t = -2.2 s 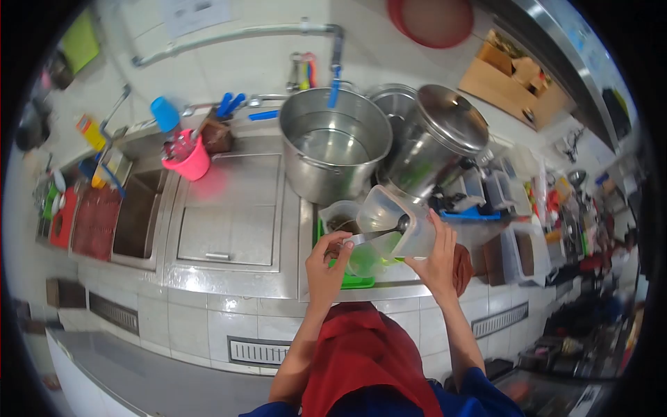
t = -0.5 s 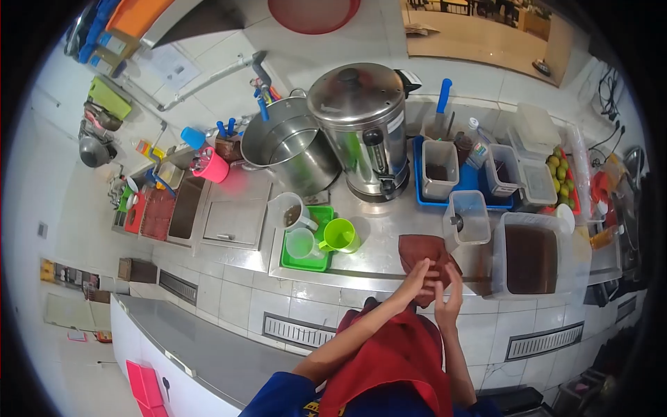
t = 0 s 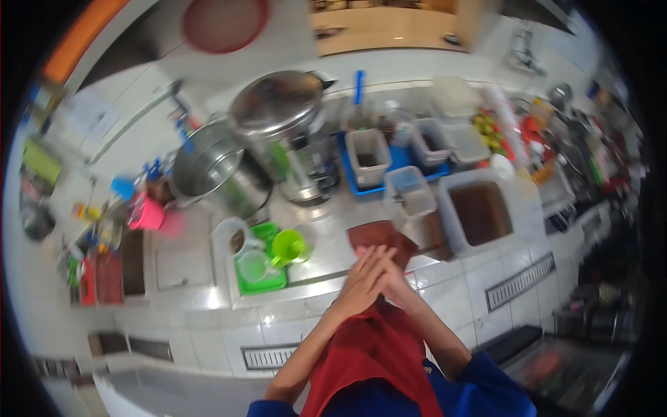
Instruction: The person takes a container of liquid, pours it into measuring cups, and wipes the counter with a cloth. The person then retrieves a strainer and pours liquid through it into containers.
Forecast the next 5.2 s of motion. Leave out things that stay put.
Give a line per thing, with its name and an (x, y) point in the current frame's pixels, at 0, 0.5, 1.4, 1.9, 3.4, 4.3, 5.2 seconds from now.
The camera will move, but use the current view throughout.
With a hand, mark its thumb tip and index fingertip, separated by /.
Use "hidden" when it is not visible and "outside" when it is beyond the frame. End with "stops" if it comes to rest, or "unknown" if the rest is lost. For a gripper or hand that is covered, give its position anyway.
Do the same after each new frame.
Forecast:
brown cloth: (381, 243) (381, 245) (368, 254) (365, 260) stops
left hand: (388, 275)/(390, 249) (377, 285)/(386, 258) (325, 298)/(327, 292) (159, 365)/(165, 351) (133, 336)/(136, 335) (179, 369)/(183, 370) (181, 354)/(185, 355)
right hand: (381, 252)/(362, 248) (382, 280)/(382, 263) (370, 289)/(362, 271) (180, 349)/(168, 345) (204, 351)/(207, 345) (208, 333)/(209, 331) (214, 312)/(216, 306)

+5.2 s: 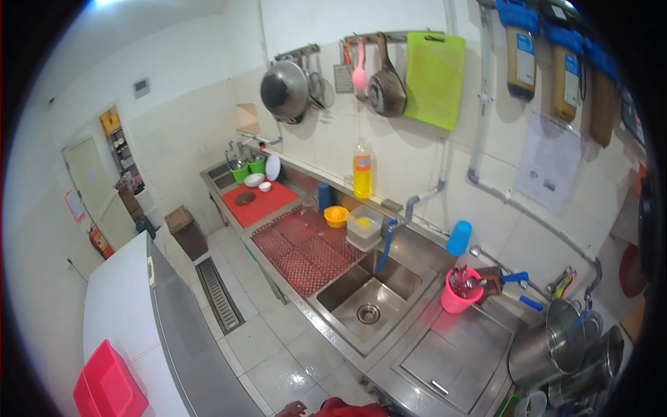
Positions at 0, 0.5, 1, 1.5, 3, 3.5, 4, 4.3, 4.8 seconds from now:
left hand: (309, 405)/(307, 406) (305, 403)/(304, 401) (323, 389)/(325, 387) outside unknown
right hand: outside/(411, 415) outside outside outside unknown

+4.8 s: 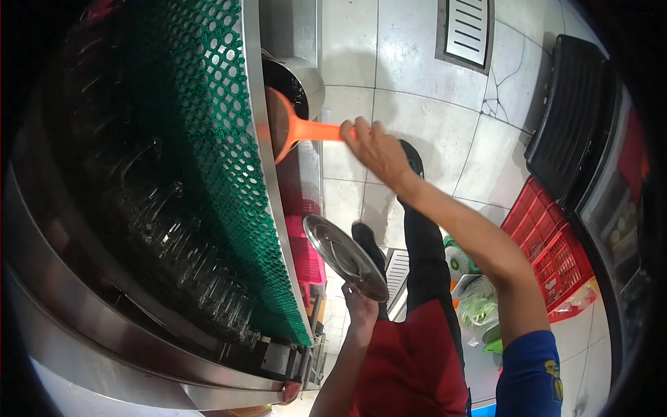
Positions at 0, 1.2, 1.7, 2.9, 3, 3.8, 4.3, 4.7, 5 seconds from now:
round steel pot lid: (345, 257) (311, 157) (270, 109) hidden hidden hidden hidden hidden hidden
orange strainer: (281, 126) (422, 65) (436, 89) (530, 370) outside outside outside outside outside
left hand: (353, 281)/(350, 280) (309, 196)/(304, 192) (270, 154)/(281, 154) (329, 369)/(330, 365) (332, 372)/(333, 367) (331, 372)/(331, 367) (298, 416)/(293, 414) outside outside/(222, 411)
right hand: (363, 136)/(352, 124) (485, 154)/(480, 153) (490, 182)/(480, 208) (534, 331)/(522, 332) (521, 376)/(509, 372) outside outside outside outside

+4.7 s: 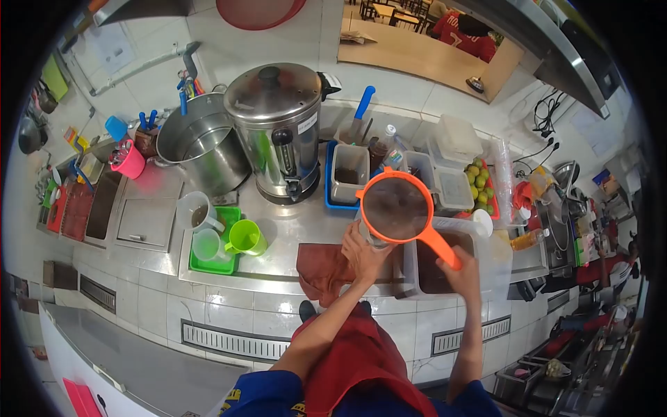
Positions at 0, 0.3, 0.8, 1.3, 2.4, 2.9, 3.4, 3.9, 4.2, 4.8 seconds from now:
small clear plastic container: (375, 227) (369, 229) (356, 227) (369, 242) (368, 221) (368, 221) (368, 221) (368, 221) (371, 221) (364, 227)
orange strainer: (396, 207) (385, 205) (376, 212) (383, 223) (376, 205) (383, 209) (370, 206) (383, 206) (386, 206) (382, 221)
left hand: (391, 245)/(358, 221) (380, 249)/(349, 221) (355, 247)/(336, 213) (370, 275)/(349, 246) (354, 210)/(340, 208) (267, 204)/(285, 202) (277, 228)/(289, 228) (321, 249)/(321, 241) (359, 250)/(339, 220) (359, 239)/(351, 211)
right hand: (440, 261)/(448, 257) (423, 261)/(433, 260) (399, 279)/(411, 263) (394, 273)/(403, 258) (380, 244)/(377, 230) (361, 229)/(365, 222) (334, 212)/(346, 205) (363, 231)/(378, 213) (369, 233)/(374, 216) (345, 239)/(351, 232)

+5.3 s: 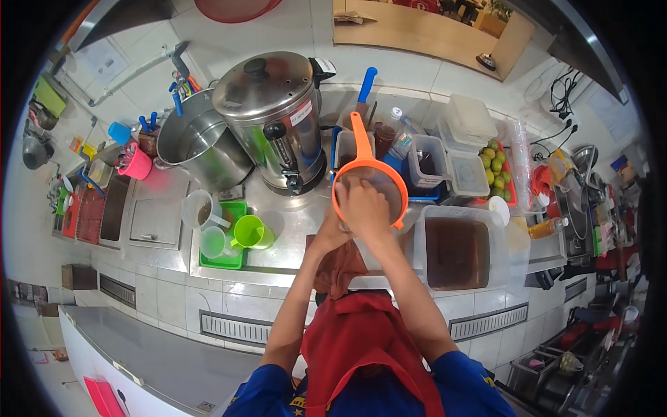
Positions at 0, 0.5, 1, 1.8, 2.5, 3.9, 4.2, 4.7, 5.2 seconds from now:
small clear plastic container: (363, 211) (365, 210) (375, 205) stops
large clear plastic tub: (457, 250) (457, 250) (457, 250) (457, 250) (457, 250) (460, 250) (462, 248) (458, 250) (477, 250)
left hand: (362, 231)/(350, 200) (364, 234)/(347, 197) (346, 241)/(336, 219) (335, 184)/(335, 180) (331, 227)/(329, 221) (425, 279)/(424, 281) (431, 284)/(427, 274) (440, 268)/(429, 265) (461, 279)/(444, 275)
right hand: (343, 194)/(355, 184) (378, 202)/(378, 190) (390, 209)/(387, 200) (372, 212)/(372, 199) (430, 215)/(432, 207) (503, 238)/(506, 247) (503, 237)/(507, 246) (501, 241)/(506, 252) (525, 234)/(529, 248)

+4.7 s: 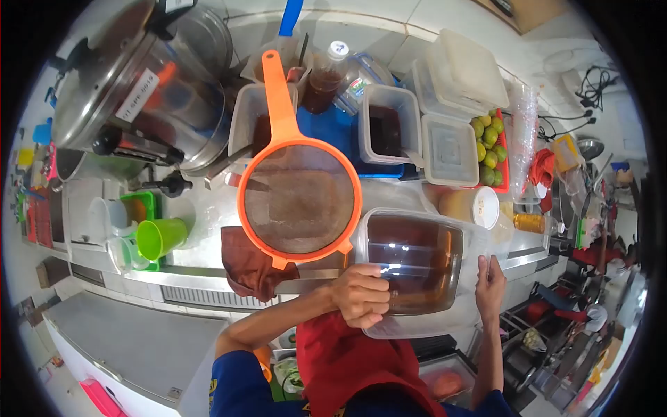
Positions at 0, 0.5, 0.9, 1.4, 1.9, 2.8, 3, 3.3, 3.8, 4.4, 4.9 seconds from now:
large clear plastic tub: (418, 271) (445, 292) (458, 302) (466, 306) (464, 300) (456, 292) (456, 293) (455, 297) (455, 304) (455, 310) (454, 313)
left hand: (381, 316)/(367, 307) (399, 367)/(380, 345) (399, 411)/(377, 383) outside/(376, 396) (374, 416)/(370, 390) (364, 408)/(348, 385) (366, 408)/(348, 387) (362, 413)/(348, 390) outside/(356, 394) outside/(352, 401) outside/(356, 404)
right hand: (481, 259)/(485, 273) (517, 269)/(517, 286) (549, 262)/(546, 280) (566, 256)/(568, 272) (575, 252)/(578, 269) (579, 245)/(584, 264) (579, 247)/(585, 266) (582, 247)/(588, 269) (584, 251)/(591, 277) (587, 260)/(592, 282) (586, 265)/(592, 285)

